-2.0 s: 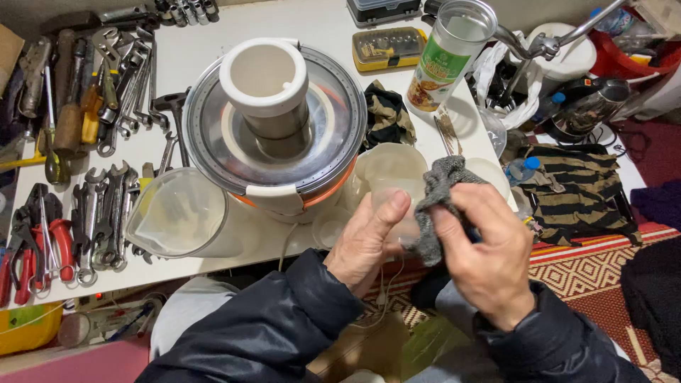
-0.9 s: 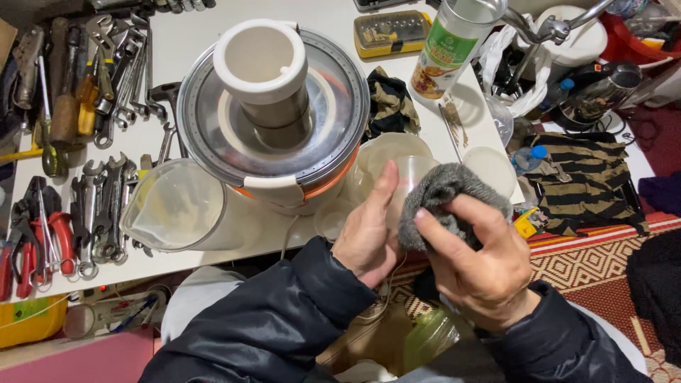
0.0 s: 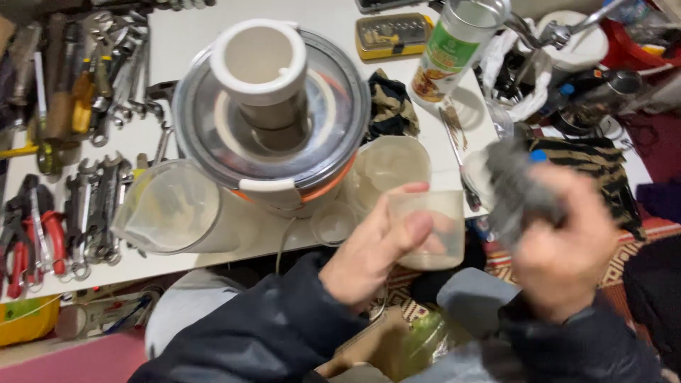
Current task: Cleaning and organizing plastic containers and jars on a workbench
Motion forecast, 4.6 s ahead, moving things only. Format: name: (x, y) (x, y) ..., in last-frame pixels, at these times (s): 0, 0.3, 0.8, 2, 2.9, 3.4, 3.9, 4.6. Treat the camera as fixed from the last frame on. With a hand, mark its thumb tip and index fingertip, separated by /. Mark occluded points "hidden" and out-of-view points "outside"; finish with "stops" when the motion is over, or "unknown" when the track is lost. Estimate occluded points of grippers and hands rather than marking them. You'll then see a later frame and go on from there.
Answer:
small clear plastic cup: (428, 229) (367, 241) (323, 241) (322, 220) (342, 262) (334, 268) (88, 222) (143, 201)
grey knitted cloth: (517, 194) (519, 152) (428, 142) stops
small round clear lid: (333, 223) hidden hidden (319, 219) (347, 260) (340, 265) (71, 224) (140, 197)
left hand: (418, 223)/(426, 188) (381, 289)/(369, 194) (337, 283)/(311, 216) (338, 236)/(305, 211) (336, 290)/(308, 238) (321, 308)/(291, 258) (140, 259)/(8, 174) (175, 220)/(96, 150)
right hand: (534, 218)/(532, 174) (515, 162)/(519, 143) (477, 134)/(482, 118) (336, 242)/(328, 237) (360, 236)/(340, 231) (370, 235)/(344, 230) (375, 245)/(355, 239) (379, 249)/(363, 241)

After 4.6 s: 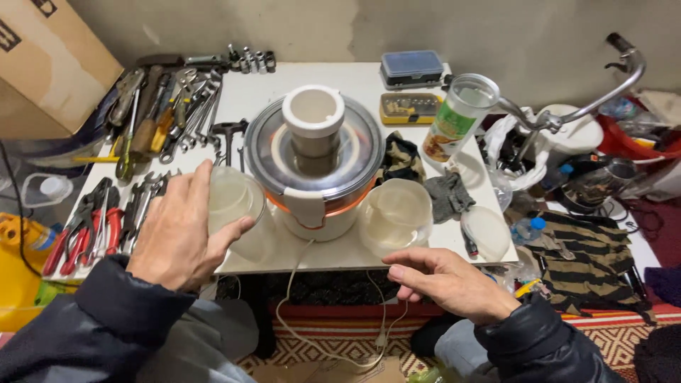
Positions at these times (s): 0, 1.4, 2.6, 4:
clear granola jar with green label: (458, 119) (471, 118) (414, 289) (405, 311)
left hand: (245, 221)/(208, 161) (239, 216)/(210, 178) (406, 347)/(390, 266) (402, 356)/(394, 301)
right hand: (399, 270)/(384, 266) (503, 126)/(510, 122) (450, 323)/(451, 314) (459, 292)/(454, 296)

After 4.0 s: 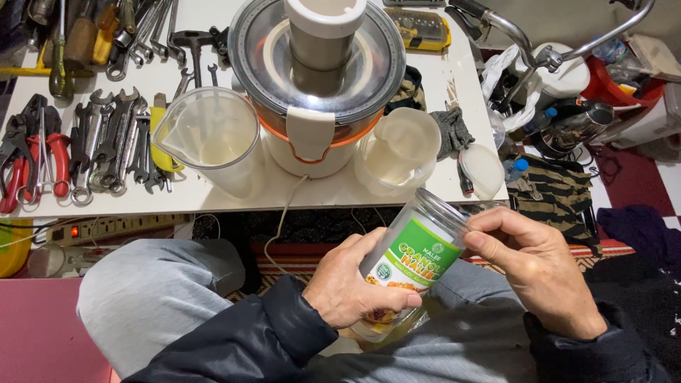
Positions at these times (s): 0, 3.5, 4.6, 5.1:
grey knitted cloth: (451, 131) hidden (458, 115) (486, 129)
clear granola jar with green label: (411, 261) (39, 344) hidden hidden
left hand: (411, 306)/(398, 250) (113, 365)/(58, 382) (383, 226)/(385, 219) (389, 232)/(392, 223)
right hand: (471, 240)/(464, 244) (502, 191)/(497, 192) (485, 114)/(482, 112) (532, 113)/(523, 109)

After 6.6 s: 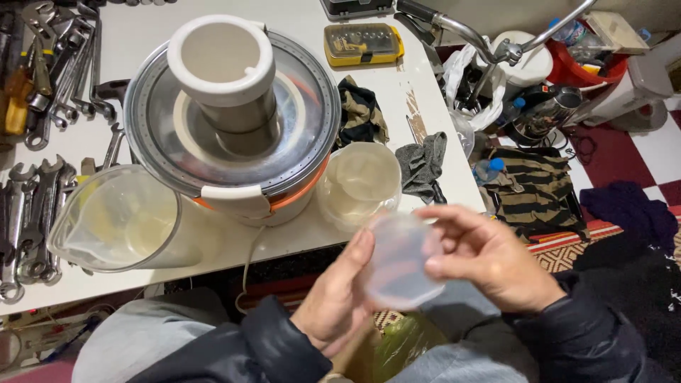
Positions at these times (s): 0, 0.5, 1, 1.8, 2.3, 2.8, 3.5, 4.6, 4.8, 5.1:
grey knitted cloth: (422, 166) (422, 166) (470, 144) (406, 227) (394, 242) (396, 252) (428, 219) (428, 234) (417, 234) (430, 217)
translucent teardrop-shaped lid: (402, 261) (378, 278) (377, 266) (391, 256) (390, 234) (382, 224) (390, 226) (378, 212) (386, 218) (386, 225)
left hand: (365, 235)/(390, 211) (344, 237)/(389, 231) (340, 225)/(388, 217) (366, 186)/(415, 180) (366, 180)/(424, 181) (345, 187)/(386, 166) (357, 196)/(378, 167) (375, 218)/(368, 170) (388, 227)/(389, 180) (388, 240)/(394, 193)
right hand: (434, 268)/(416, 215) (424, 189)/(437, 148) (480, 156)/(483, 136) (405, 229)/(398, 202) (399, 260)/(380, 244) (404, 258)/(393, 244) (421, 228)/(418, 207) (434, 225)/(422, 209) (417, 233)/(419, 216) (423, 226)/(420, 183)

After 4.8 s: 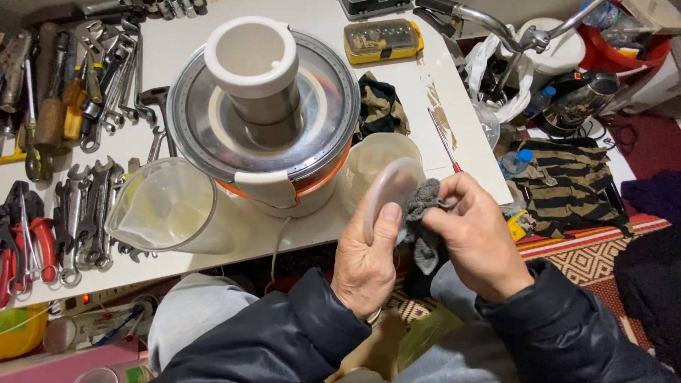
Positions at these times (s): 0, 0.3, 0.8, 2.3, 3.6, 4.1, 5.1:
grey knitted cloth: (425, 218) (435, 199) (452, 182) (399, 208) (409, 208) (409, 216) (409, 208)
translucent teardrop-shaped lid: (393, 202) (394, 210) (396, 215) (380, 215) (377, 226) (376, 215) (377, 219)
left hand: (395, 212)/(396, 167) (397, 225)/(402, 179) (400, 221)/(407, 181) (390, 231)/(395, 180) (374, 233)/(383, 195) (370, 225)/(372, 180) (375, 240)/(383, 186)
right hand: (429, 219)/(431, 203) (433, 212)/(429, 170) (455, 183)/(452, 152) (414, 222)/(393, 191) (410, 228)/(392, 199) (407, 227)/(401, 201) (407, 223)/(402, 195)

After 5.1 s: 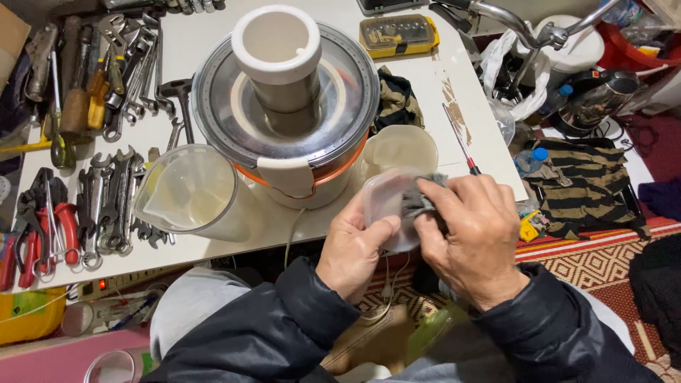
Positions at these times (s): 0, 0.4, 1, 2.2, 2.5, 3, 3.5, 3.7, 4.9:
grey knitted cloth: (426, 199) (473, 192) (419, 209) (389, 222) (402, 208) (403, 234) (440, 233) (429, 220) (398, 215)
translucent teardrop-shaped lid: (394, 210) (399, 200) (387, 206) (387, 238) (385, 238) (380, 226) (392, 228) (399, 239) (382, 210)
left hand: (392, 230)/(401, 178) (390, 216)/(387, 168) (336, 177)/(385, 161) (367, 183)/(421, 189) (368, 186)/(426, 177) (347, 177)/(411, 173) (346, 176)/(417, 180) (364, 186)/(438, 199) (344, 184)/(405, 174)
right hand: (423, 214)/(419, 186) (480, 180)/(470, 162) (430, 246)/(416, 230) (397, 226)/(386, 199) (407, 222)/(396, 191) (403, 296)/(379, 269) (444, 241)/(432, 202) (439, 228)/(420, 195) (394, 234)/(378, 217)

